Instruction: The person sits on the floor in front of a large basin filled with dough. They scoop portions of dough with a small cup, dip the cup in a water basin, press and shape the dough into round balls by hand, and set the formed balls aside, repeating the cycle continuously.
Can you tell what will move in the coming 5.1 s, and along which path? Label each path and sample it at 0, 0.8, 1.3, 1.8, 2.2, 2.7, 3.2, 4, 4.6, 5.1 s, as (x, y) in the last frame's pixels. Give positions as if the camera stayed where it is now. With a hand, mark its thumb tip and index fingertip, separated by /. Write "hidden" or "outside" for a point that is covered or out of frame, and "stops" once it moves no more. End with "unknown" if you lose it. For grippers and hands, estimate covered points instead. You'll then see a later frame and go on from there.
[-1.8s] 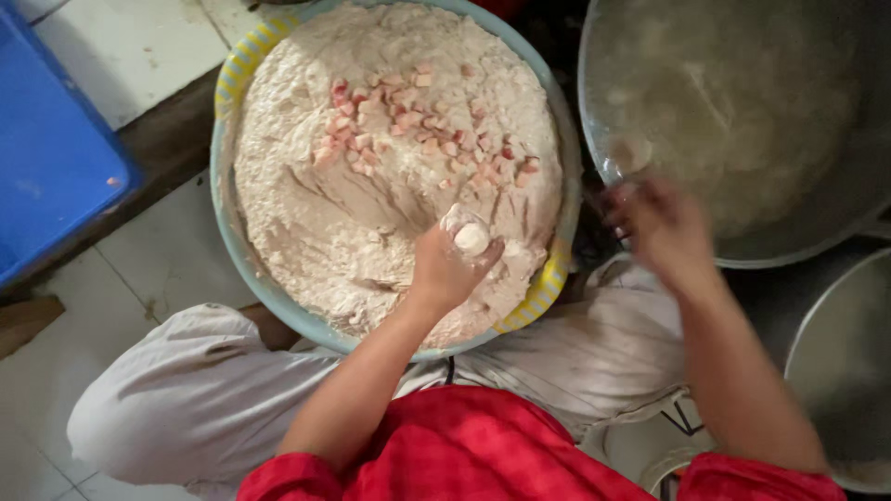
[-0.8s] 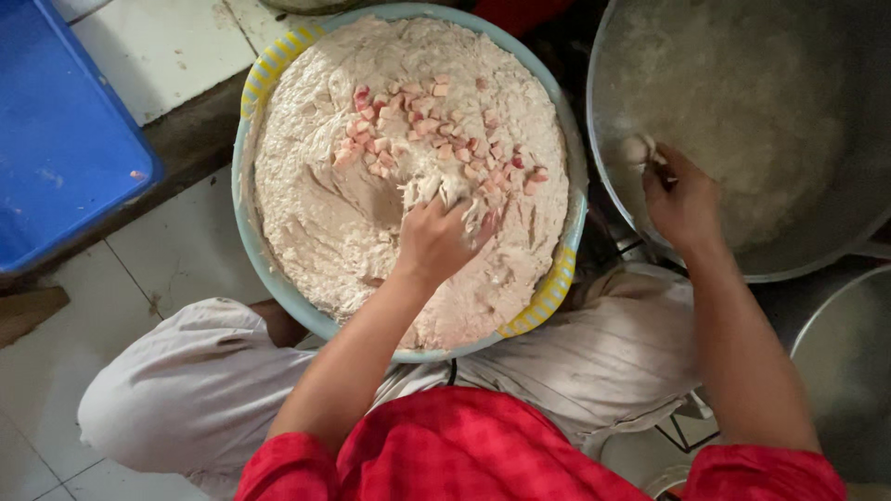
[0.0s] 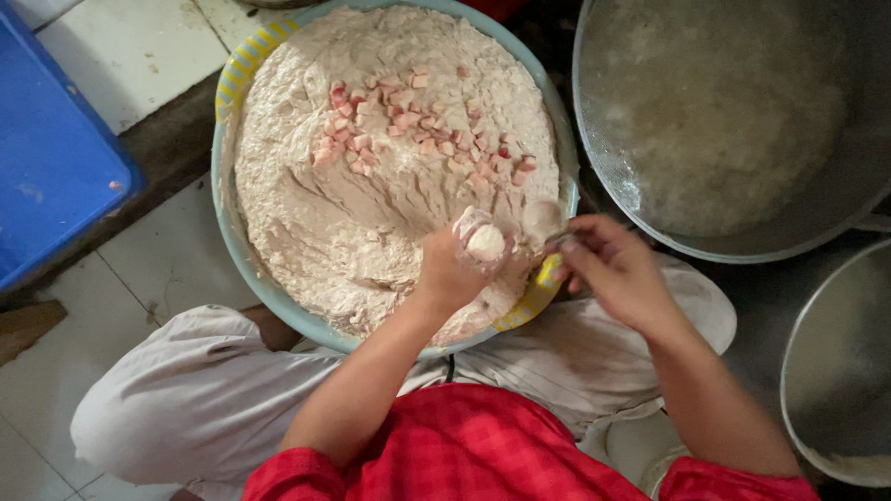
small metal scoop with dark handle: (547, 227) (553, 223) (652, 139) (526, 255) (499, 293) (614, 179) (655, 155) (498, 280) (596, 173) (651, 149)
dough ball: (484, 244) (553, 213) hidden hidden hidden hidden hidden hidden hidden hidden
dough ball: hidden hidden hidden (478, 268) (486, 283) (611, 169) hidden hidden hidden hidden
dough ball: hidden hidden hidden hidden hidden hidden hidden (485, 273) (594, 159) hidden
left hand: (510, 243)/(493, 231) (454, 266)/(437, 246) (508, 287)/(485, 288) (500, 273)/(488, 253) (500, 299)/(477, 278) (474, 263)/(460, 246) (482, 254)/(461, 272) (495, 275)/(489, 260) (469, 248)/(448, 236) (482, 246)/(472, 252)
right hand: (569, 243)/(561, 228) (575, 235)/(555, 215) (646, 157)/(658, 139) (546, 284)/(541, 249) (514, 315)/(504, 273) (617, 204)/(625, 162) (653, 188)/(667, 164) (517, 310)/(514, 262) (602, 195)/(595, 158) (641, 155)/(650, 131)

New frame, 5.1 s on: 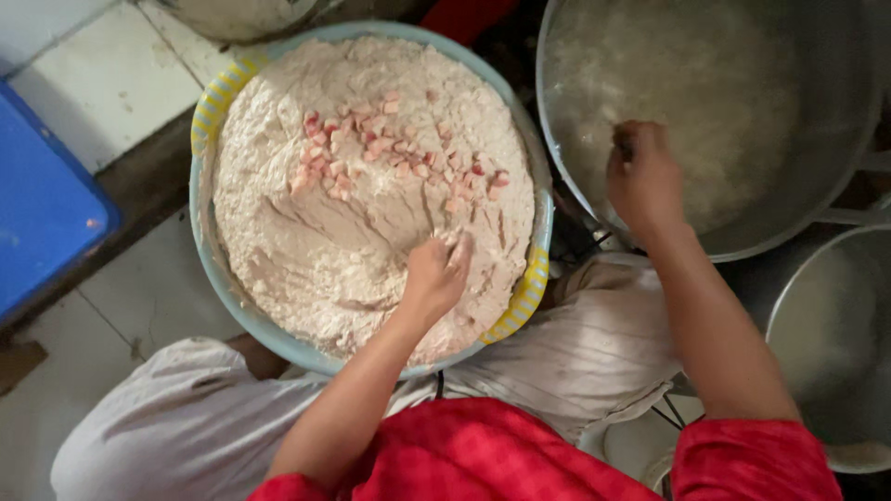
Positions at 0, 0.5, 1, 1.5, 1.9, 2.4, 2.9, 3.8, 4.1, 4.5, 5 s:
small metal scoop with dark handle: (621, 139) (491, 265) (608, 163) (616, 166) (527, 234) (501, 271) (650, 161) (515, 242) (489, 259) (632, 172) (655, 168)
dough ball: hidden (477, 256) (603, 152) hidden hidden hidden hidden hidden hidden hidden hidden
dough ball: hidden hidden hidden (471, 247) (470, 249) (488, 262) hidden hidden hidden hidden hidden
left hand: (475, 239)/(466, 247) (485, 264)/(474, 250) (482, 261)/(463, 238) (495, 260)/(479, 240) (498, 251)/(484, 244) (498, 276)/(472, 245) (492, 229)/(473, 219) (488, 256)/(474, 244) (463, 275)/(448, 254) (440, 290)/(419, 277) (477, 265)/(462, 275)
right hand: (613, 146)/(618, 123) (509, 288)/(498, 240) (610, 191)/(621, 148) (623, 197)/(635, 172) (548, 258)/(540, 235) (520, 287)/(499, 248) (639, 172)/(661, 135) (538, 264)/(532, 233) (506, 275)/(495, 244) (631, 181)/(643, 175) (651, 192)/(669, 172)

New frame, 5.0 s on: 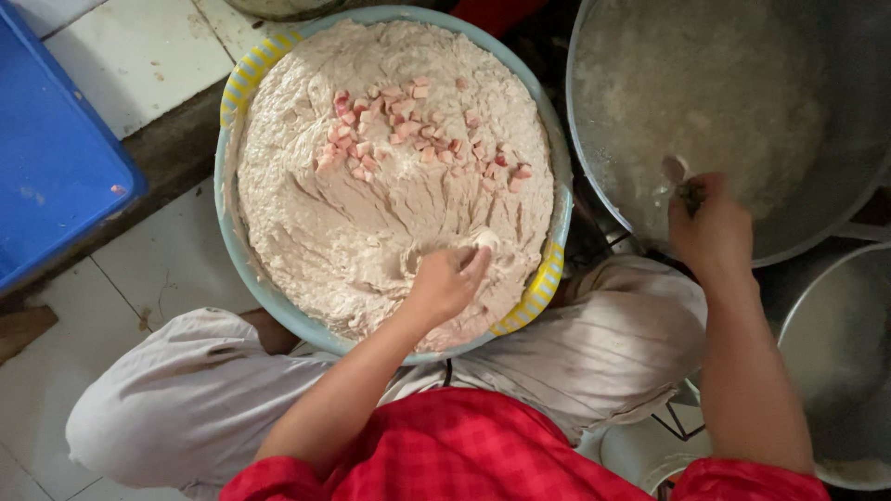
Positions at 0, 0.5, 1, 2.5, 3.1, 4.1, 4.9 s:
small metal scoop with dark handle: (679, 177) (579, 206) (503, 271) (521, 255) (644, 146) (536, 233) (513, 255)
dough ball: hidden (469, 243) (490, 265) hidden hidden hidden hidden
dough ball: hidden hidden hidden (508, 248) (639, 135) hidden hidden
left hand: (493, 261)/(476, 270) (492, 245)/(484, 236) (505, 278)/(487, 254) (522, 258)/(506, 245) (510, 245)/(493, 230) (513, 250)/(504, 230) (508, 259)/(496, 235)
right hand: (674, 200)/(693, 181) (593, 229)/(596, 217) (516, 289)/(507, 256) (538, 274)/(530, 232) (640, 157)/(653, 118) (553, 263)/(552, 229) (526, 272)/(515, 238)

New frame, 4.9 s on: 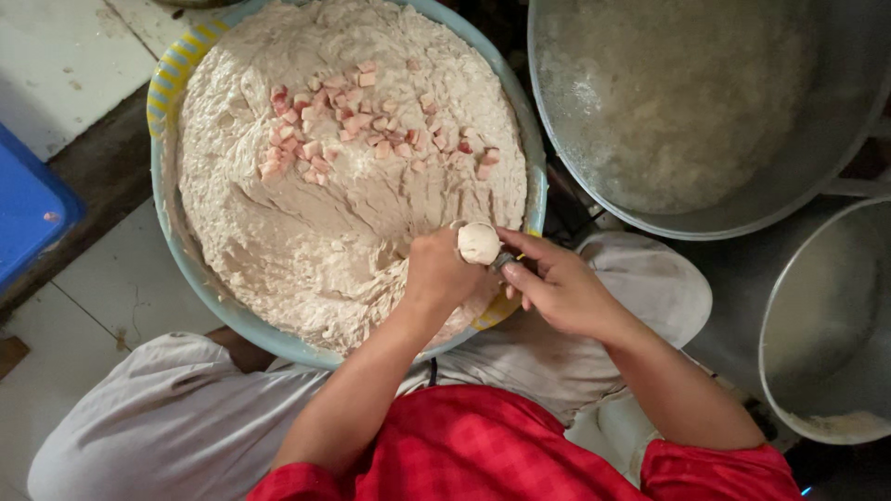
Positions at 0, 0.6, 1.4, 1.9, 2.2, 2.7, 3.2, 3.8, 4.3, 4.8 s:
small metal scoop with dark handle: (493, 252) (561, 163) (518, 202) (524, 212) (657, 129) (658, 137) (509, 235) (658, 124) (538, 133) (569, 119)
dough ball: (477, 242) (555, 151) hidden hidden hidden hidden hidden hidden hidden hidden
dough ball: hidden hidden (487, 212) (515, 204) (650, 120) hidden hidden hidden hidden hidden
dough ball: hidden hidden hidden hidden hidden hidden (499, 229) (645, 111) hidden hidden
left hand: (489, 254)/(474, 230) (494, 227)/(475, 193) (508, 216)/(488, 196) (500, 237)/(476, 208) (509, 209)/(490, 201) (494, 206)/(484, 230) (510, 246)/(492, 223) (492, 171)/(478, 152) (477, 227)/(468, 219) (450, 273)/(425, 264)
right hand: (508, 269)/(493, 233) (582, 180)/(564, 149) (541, 233)/(536, 194) (548, 229)/(533, 197) (661, 157)/(674, 113) (650, 173)/(662, 150) (530, 261)/(518, 217) (655, 143)/(673, 99) (530, 159)/(544, 151) (563, 150)/(585, 123)

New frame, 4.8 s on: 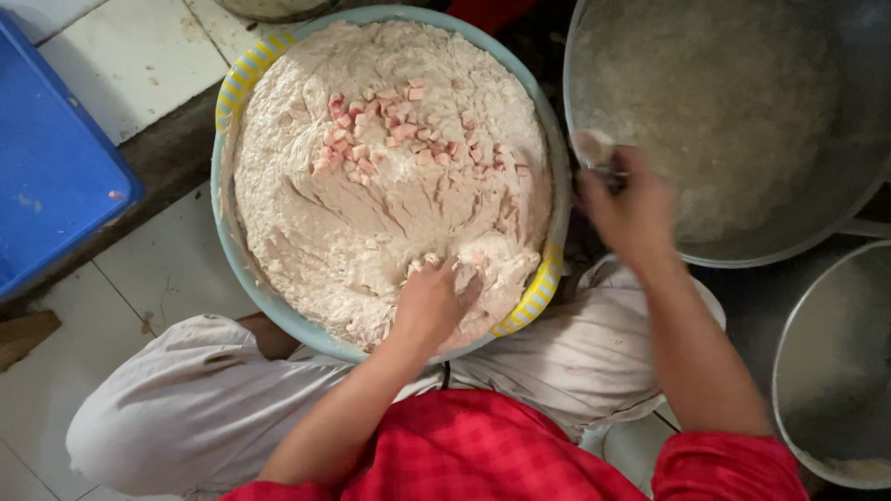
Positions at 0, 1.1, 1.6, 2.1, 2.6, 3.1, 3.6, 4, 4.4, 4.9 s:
small metal scoop with dark handle: (597, 153) (542, 250) (537, 252) (687, 158) (572, 220) (542, 242) (711, 146) (658, 165) (591, 205) (535, 237)
dough ball: hidden (504, 263) (528, 243) hidden hidden hidden hidden hidden hidden hidden
dough ball: hidden hidden hidden hidden (513, 232) (533, 233) hidden hidden hidden hidden
left hand: (480, 281)/(458, 271) (524, 271)/(511, 253) (518, 264)/(498, 228) (525, 233)/(504, 214) (538, 239)/(514, 232) (523, 257)/(503, 226) (544, 230)/(526, 217) (533, 244)/(506, 238) (534, 226)/(522, 215) (530, 244)/(528, 230)
right hand: (590, 179)/(611, 157) (558, 282)/(552, 240) (556, 270)/(544, 235) (694, 174)/(701, 152) (592, 246)/(586, 222) (566, 259)/(551, 227) (705, 159)/(723, 134) (659, 201)/(672, 179) (605, 237)/(605, 217) (554, 265)/(550, 221)

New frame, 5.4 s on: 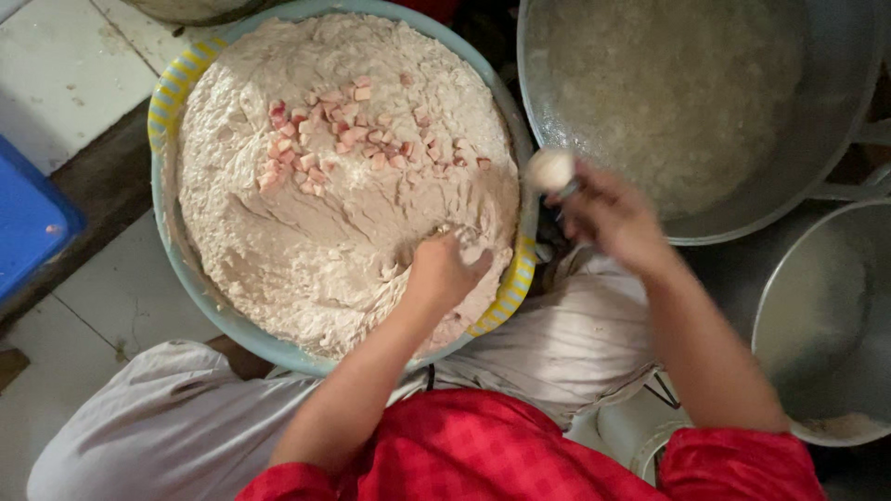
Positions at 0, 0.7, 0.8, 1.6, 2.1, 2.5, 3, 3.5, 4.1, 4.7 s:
small metal scoop with dark handle: (555, 180) (662, 96) (652, 105) (545, 195) (492, 252) (603, 140) (649, 150) (612, 201) (593, 194) (541, 204)
dough ball: hidden hidden hidden (452, 221) (478, 243) (602, 128) hidden hidden hidden hidden
left hand: (494, 253)/(466, 238) (446, 200)/(462, 207) (460, 208)/(463, 213) (484, 222)/(474, 216) (494, 260)/(473, 238) (474, 259)/(448, 261) (426, 241)/(400, 232) (410, 259)/(380, 256) (429, 227)/(426, 213) (464, 237)/(454, 243)
right hand: (563, 194)/(550, 181) (648, 114)/(673, 76) (637, 128)/(661, 92) (559, 222)/(553, 203) (511, 271)/(495, 229) (604, 161)/(615, 114) (632, 169)/(670, 115) (598, 228)/(634, 197) (580, 220)/(600, 190) (552, 233)/(556, 215)

